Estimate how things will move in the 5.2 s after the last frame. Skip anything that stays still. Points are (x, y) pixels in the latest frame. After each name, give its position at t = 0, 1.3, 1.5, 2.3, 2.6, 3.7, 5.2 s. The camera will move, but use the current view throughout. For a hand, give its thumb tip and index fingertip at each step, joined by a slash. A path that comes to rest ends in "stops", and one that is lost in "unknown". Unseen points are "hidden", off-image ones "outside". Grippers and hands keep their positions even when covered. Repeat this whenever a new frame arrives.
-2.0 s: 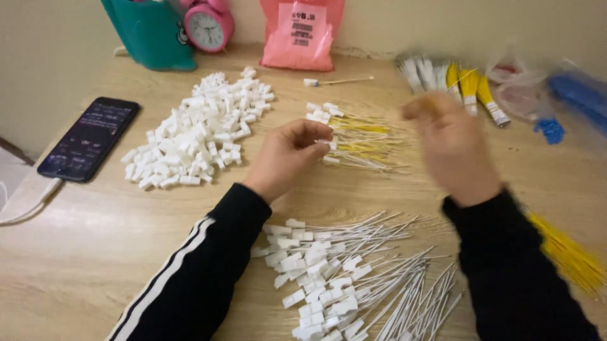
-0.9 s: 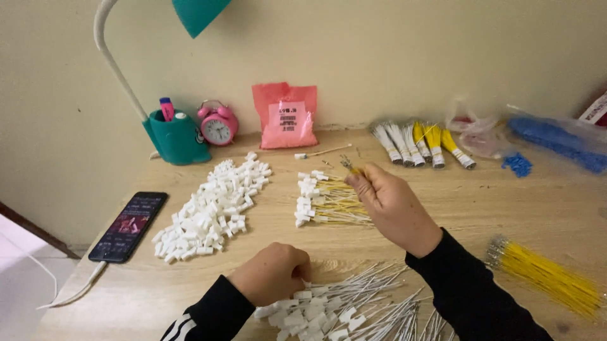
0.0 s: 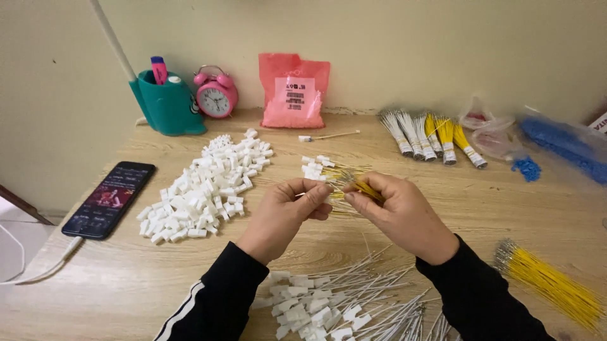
small bunch of yellow wires: (362, 187) (368, 183) (362, 186) (363, 191) (361, 190) (361, 191) (432, 190)
white connector with wire: (328, 192) (326, 192) (328, 193) (327, 194) (327, 194) (330, 198) (303, 180)
left hand: (324, 187)/(329, 190) (317, 190)/(320, 178) (319, 191)/(322, 179) (317, 192)/(321, 180) (319, 193)/(321, 181) (323, 195)/(324, 184) (306, 185)/(309, 173)
right hand: (348, 196)/(346, 201) (356, 189)/(360, 193) (352, 194)/(356, 191) (350, 195)/(350, 192) (353, 194)/(353, 190) (350, 197)/(356, 196) (426, 191)/(420, 196)

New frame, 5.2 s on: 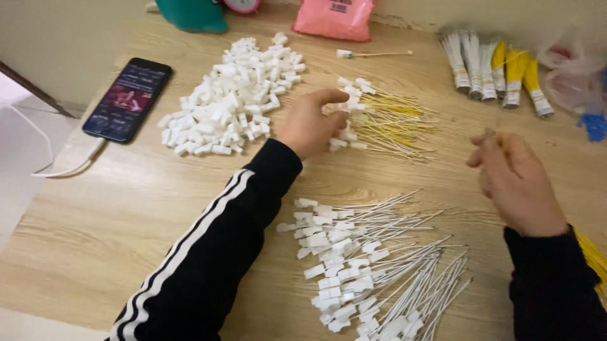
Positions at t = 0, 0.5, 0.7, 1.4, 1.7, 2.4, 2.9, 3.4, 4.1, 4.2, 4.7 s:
small bunch of yellow wires: (492, 140) (406, 171) (394, 177) (425, 166) (415, 169) (412, 164) (413, 164) (410, 168) (420, 143) (475, 125) (473, 151)
white connector with wire: hidden (285, 227) (285, 226) (350, 163) (380, 173) (368, 165) (371, 166) (372, 166) (372, 149) (359, 131) hidden
left hand: (344, 114)/(349, 99) (299, 213)/(305, 189) (289, 241)/(286, 221) (360, 177)/(367, 158) (387, 172)/(386, 165) (363, 165)/(370, 151) (364, 166)/(371, 150) (368, 167)/(370, 147) (371, 152)/(374, 132) (359, 134)/(365, 121) (314, 210)/(319, 184)
right hand: (485, 140)/(473, 144) (401, 182)/(391, 188) (396, 188)/(376, 188) (409, 178)/(407, 180) (406, 178)/(398, 175) (397, 176)/(397, 173) (401, 172)/(398, 173) (394, 174)/(394, 170) (415, 146)/(408, 152) (465, 119)/(453, 130) (462, 157)/(453, 171)

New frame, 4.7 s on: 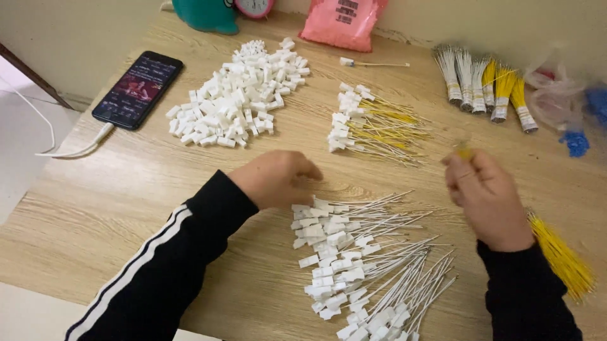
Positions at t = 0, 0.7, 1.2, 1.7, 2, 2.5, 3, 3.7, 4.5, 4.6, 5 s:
small bunch of yellow wires: (464, 153) (390, 173) (414, 167) (413, 166) (412, 166) (405, 162) (440, 134) (415, 155) (393, 166) stops
white connector with wire: hidden (368, 171) (375, 170) (366, 164) (369, 166) (373, 167) (358, 137) hidden hidden hidden hidden
white connector with wire: hidden hidden hidden hidden hidden hidden hidden hidden (318, 191) (323, 175) (375, 163)
left hand: (313, 203)/(319, 179) (372, 175)/(377, 166) (371, 166)/(374, 160) (360, 159)/(367, 154) (363, 161)/(369, 157) (370, 161)/(372, 154) (354, 134)/(354, 125) (301, 198)/(304, 192) (314, 196)/(322, 189) (319, 181)/(326, 173) (373, 165)/(377, 156)
right hand: (454, 159)/(444, 172) (391, 181)/(387, 194) (397, 173)/(392, 175) (399, 175)/(395, 177) (398, 175)/(395, 177) (390, 170)/(388, 175) (431, 136)/(420, 147) (419, 158)/(406, 169) (393, 168)/(388, 187) stops

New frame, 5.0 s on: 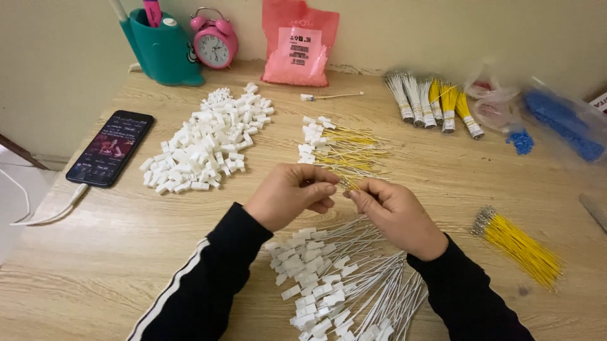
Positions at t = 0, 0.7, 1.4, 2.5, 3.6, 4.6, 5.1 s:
small bunch of yellow wires: (352, 187) (361, 177) (368, 183) (436, 144) (368, 179) (369, 174) (376, 179)
white connector with wire: (336, 188) (332, 184) (332, 185) (306, 156) hidden hidden hidden
white connector with wire: hidden hidden hidden hidden (304, 197) (335, 192) (331, 186)
left hand: (333, 190)/(338, 181) (326, 178)/(334, 175) (327, 182)/(336, 172) (311, 163)/(311, 145) (293, 192)/(308, 184) (334, 183)/(337, 185) (326, 184)/(330, 180)
right hand: (353, 192)/(352, 205) (357, 184)/(355, 189) (359, 189)/(355, 191) (426, 144)/(416, 148) (365, 183)/(362, 194) (360, 181)/(356, 184) (366, 186)/(363, 188)

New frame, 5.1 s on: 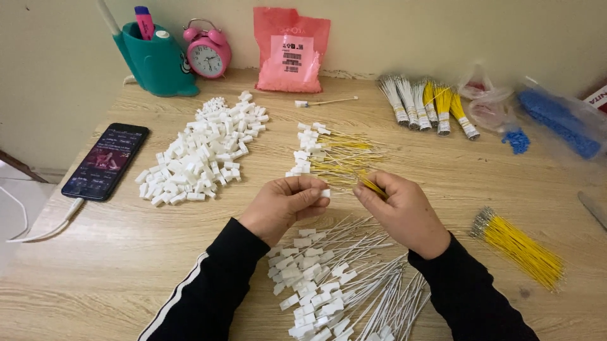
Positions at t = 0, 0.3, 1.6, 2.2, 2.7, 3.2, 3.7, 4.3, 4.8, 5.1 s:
small bunch of yellow wires: (370, 185) (366, 188) (359, 193) (357, 187) (362, 184) (396, 155) (392, 169) (372, 188) (364, 192) (362, 187)
white connector with wire: (325, 193) (325, 194) (333, 197) (332, 190) (334, 191) (312, 177) (308, 202) stops
left hand: (320, 191)/(324, 187) (319, 192)/(325, 185) (330, 197)/(331, 187) (328, 190)/(329, 176) (329, 190)/(330, 176) (314, 181)/(314, 166) (290, 272)/(282, 255) (300, 256)/(297, 237) (310, 236)/(312, 225) (315, 235)/(318, 227)
right hand: (360, 192)/(357, 194) (358, 195)/(355, 197) (354, 201)/(350, 199) (351, 193)/(345, 195) (347, 188)/(347, 192) (389, 153)/(387, 164) (393, 175)/(388, 176) (374, 193)/(368, 199) (368, 196)/(364, 204) (360, 191)/(362, 207)

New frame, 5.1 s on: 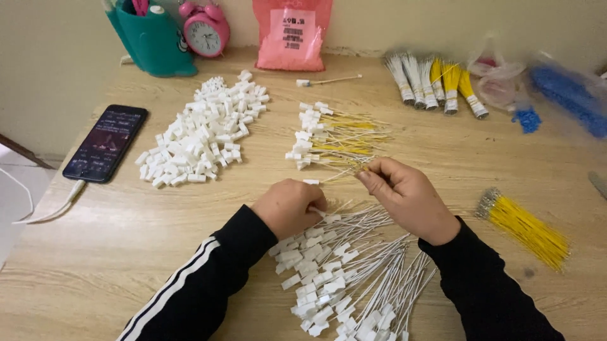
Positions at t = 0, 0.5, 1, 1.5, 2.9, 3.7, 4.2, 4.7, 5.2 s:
small bunch of yellow wires: (365, 167) (358, 167) (363, 172) (378, 173) (370, 177) (372, 162) (368, 177) (346, 194) (370, 170)
white connector with wire: (316, 210) (323, 180) (337, 179) (333, 177) (338, 179) (337, 170) (328, 172) (320, 173) (320, 173)
white connector with wire: hidden hidden hidden hidden hidden hidden hidden (305, 229) (307, 188)
left hand: (318, 216)/(321, 209) (329, 168)/(331, 159) (340, 175)/(339, 176) (329, 170)/(336, 169) (336, 172)/(340, 172) (336, 163)/(336, 162) (330, 190)/(331, 179) (307, 241)/(304, 222) (306, 194)/(311, 187)
right hand: (364, 171)/(365, 187) (359, 170)/(358, 184) (359, 178)/(355, 182) (364, 178)/(362, 180) (360, 183)/(359, 187) (371, 168)/(367, 177) (364, 182)/(364, 191) (343, 202)/(339, 197) (369, 176)/(365, 178)

